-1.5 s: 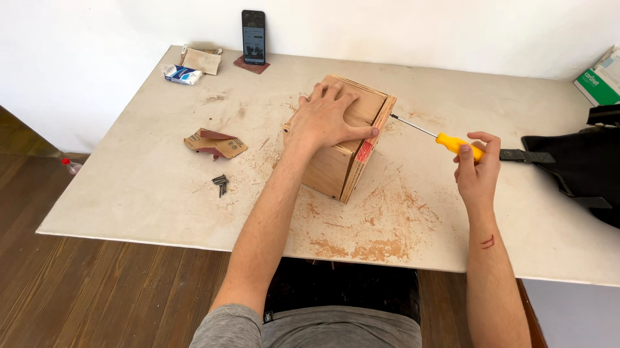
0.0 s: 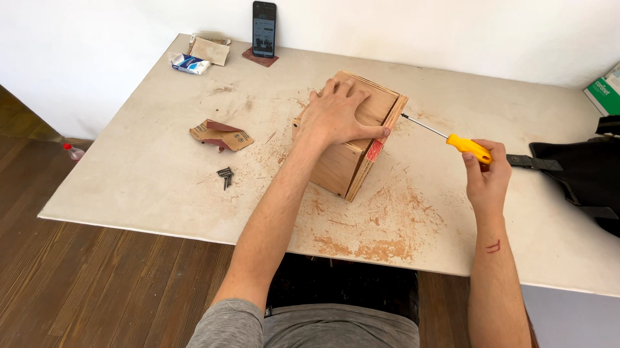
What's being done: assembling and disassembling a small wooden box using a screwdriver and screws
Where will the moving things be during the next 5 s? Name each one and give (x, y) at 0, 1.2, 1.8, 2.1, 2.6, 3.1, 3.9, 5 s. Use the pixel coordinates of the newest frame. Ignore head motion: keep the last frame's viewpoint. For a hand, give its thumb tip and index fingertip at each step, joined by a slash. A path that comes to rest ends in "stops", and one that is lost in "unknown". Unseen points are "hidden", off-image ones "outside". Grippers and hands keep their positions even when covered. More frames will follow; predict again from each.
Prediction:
left hand: (390, 133)/(369, 93) (392, 135)/(370, 95) (392, 135)/(372, 96) (393, 136)/(373, 97) (394, 135)/(374, 103) stops
right hand: (467, 150)/(473, 143) (469, 148)/(475, 143) (478, 138)/(475, 137) (463, 144)/(460, 144) (463, 134)/(467, 125) (463, 132)/(467, 125) (454, 122)/(450, 153) (447, 132)/(444, 153)

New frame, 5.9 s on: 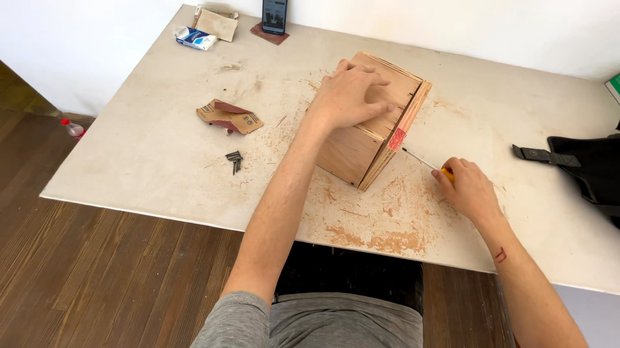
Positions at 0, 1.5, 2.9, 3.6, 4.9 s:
small wooden box: (369, 121) (356, 106) stops
black screw: hidden (251, 165) (419, 108) (420, 113) (419, 108)
left hand: (393, 106)/(388, 83) (254, 164)/(260, 158) (407, 103)/(404, 113) (416, 111)/(420, 113) (409, 101)/(420, 108)
right hand: (436, 171)/(445, 176) (403, 153)/(402, 149) (341, 270)/(334, 274) stops

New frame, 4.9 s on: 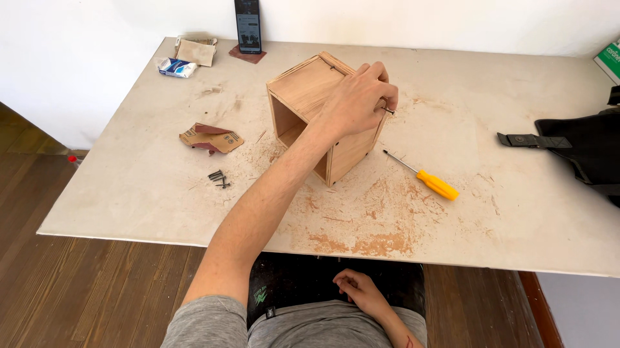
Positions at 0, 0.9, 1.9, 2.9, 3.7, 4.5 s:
yellow-handled screwdriver: (421, 175) (421, 175) (433, 158) (434, 154) (441, 148) (441, 145)
left hand: (378, 105)/(390, 110) (379, 107)/(384, 114) (362, 127)/(380, 99) (363, 130)/(380, 103) (363, 130)/(380, 103) (357, 124)/(381, 98)
right hand: (338, 280)/(333, 284) (334, 288)/(329, 288) (439, 167)/(446, 156) (437, 163)/(443, 150) (446, 162)/(463, 151) (444, 161)/(459, 147)

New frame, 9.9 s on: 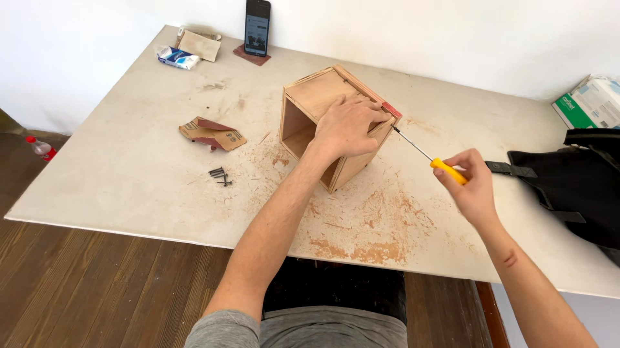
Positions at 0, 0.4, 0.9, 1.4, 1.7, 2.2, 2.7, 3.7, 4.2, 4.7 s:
right hand: (436, 173)/(451, 164) (441, 163)/(441, 170) (441, 164)/(442, 168) (436, 171)/(438, 164) (432, 170)/(440, 162) (426, 170)/(436, 163) stops

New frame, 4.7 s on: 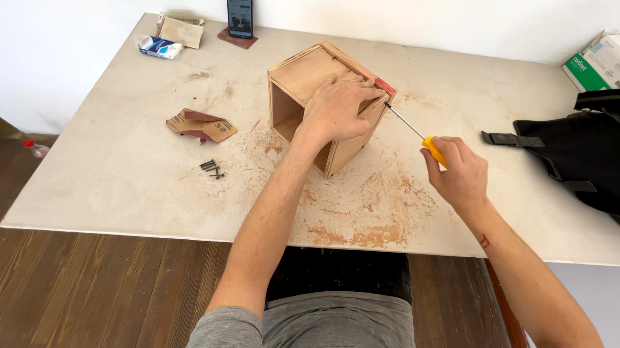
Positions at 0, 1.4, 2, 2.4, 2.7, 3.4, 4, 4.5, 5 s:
yellow-handled screwdriver: (427, 142) (426, 141) (426, 140) (425, 139) (401, 175) (399, 189) stops
black screw: hidden hidden hidden hidden hidden (206, 172) (318, 149) (373, 118) (373, 115)
left hand: (358, 126)/(385, 93) (358, 125)/(386, 92) (359, 126)/(386, 91) (359, 126)/(386, 92) (360, 115)/(374, 94) (208, 176)/(212, 175) (308, 150)/(310, 152) (367, 115)/(366, 113) (361, 111)/(368, 114)
right hand: (425, 149)/(432, 142) (424, 150)/(426, 144) (426, 148)/(429, 139) (430, 140)/(429, 138) (402, 181)/(409, 172) (365, 271)/(363, 271) (335, 279)/(331, 282) stops

